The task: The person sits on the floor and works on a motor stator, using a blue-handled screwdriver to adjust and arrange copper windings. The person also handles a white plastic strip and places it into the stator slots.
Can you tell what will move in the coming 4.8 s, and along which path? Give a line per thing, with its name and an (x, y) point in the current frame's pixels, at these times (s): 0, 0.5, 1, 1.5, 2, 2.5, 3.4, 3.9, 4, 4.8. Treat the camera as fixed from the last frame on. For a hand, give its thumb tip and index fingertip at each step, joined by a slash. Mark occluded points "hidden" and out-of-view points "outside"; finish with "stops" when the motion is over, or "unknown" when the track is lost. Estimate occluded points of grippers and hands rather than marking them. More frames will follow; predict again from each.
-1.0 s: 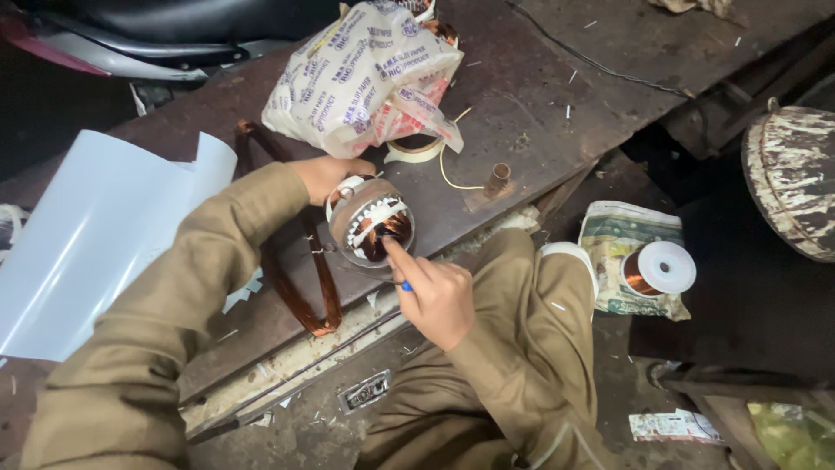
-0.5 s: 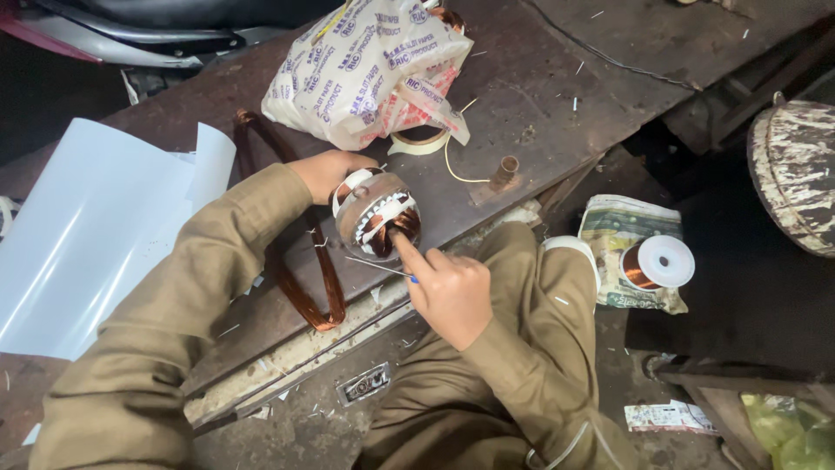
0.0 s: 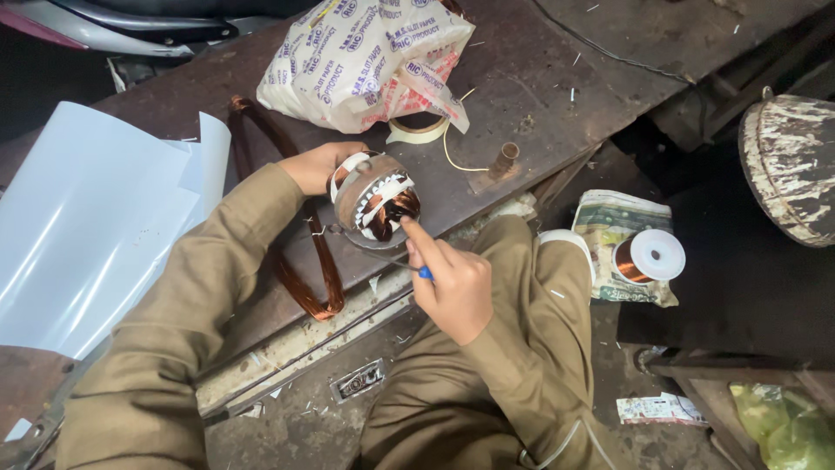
blue-handled screwdriver: (420, 270) (402, 254) (401, 264) (403, 257) (415, 261) (397, 256) (462, 259) (460, 196) (453, 181) (428, 169)
left hand: (366, 183)/(372, 175) (370, 188)/(380, 171) (362, 195)/(378, 174) (362, 196)/(373, 178) (363, 198)/(377, 177) (364, 201)/(376, 183) (349, 191)/(366, 165) (258, 290)/(244, 273) (274, 296)/(244, 272) (298, 327)/(265, 289)
right hand: (418, 258)/(404, 216) (396, 238)/(392, 212) (410, 270)/(390, 220) (416, 253)/(389, 218) (419, 262)/(395, 216) (424, 248)/(392, 214) (441, 259)/(424, 215) (444, 200)/(458, 157) (442, 189)/(451, 146) (472, 247)/(466, 230)

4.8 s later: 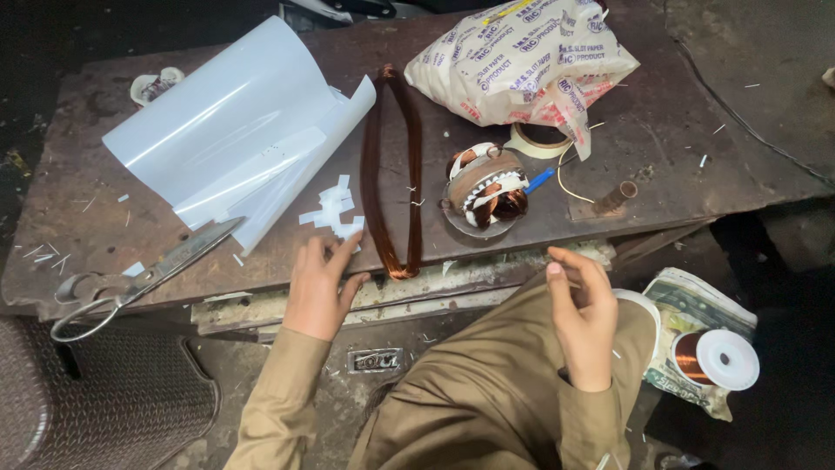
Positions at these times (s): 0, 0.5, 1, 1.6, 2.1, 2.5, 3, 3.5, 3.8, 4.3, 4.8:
motor stator with copper windings: (485, 189) (485, 189) (485, 189) (485, 189) (485, 189) (485, 189) (472, 199) (470, 202) stops
small white plastic strip: (357, 223) (350, 259) (453, 311) (486, 299) (538, 298) (527, 258) (494, 217) hidden hidden hidden hidden
left hand: (364, 278)/(354, 232) (353, 276)/(348, 268) (427, 322)/(439, 306) (476, 296)/(479, 280) (535, 285)/(489, 211) (491, 285)/(491, 254) (458, 174)/(469, 142) (465, 200)/(490, 180) (467, 197)/(489, 181) stops
right hand: (553, 268)/(552, 252) (551, 274)/(556, 285) (468, 314)/(457, 307) (491, 317)/(487, 307) (541, 313)/(542, 306) (533, 270)/(539, 263) (497, 228)/(503, 214) (494, 223)/(499, 210) (498, 220)/(500, 205) (498, 223)/(499, 210) (494, 229)/(497, 215)

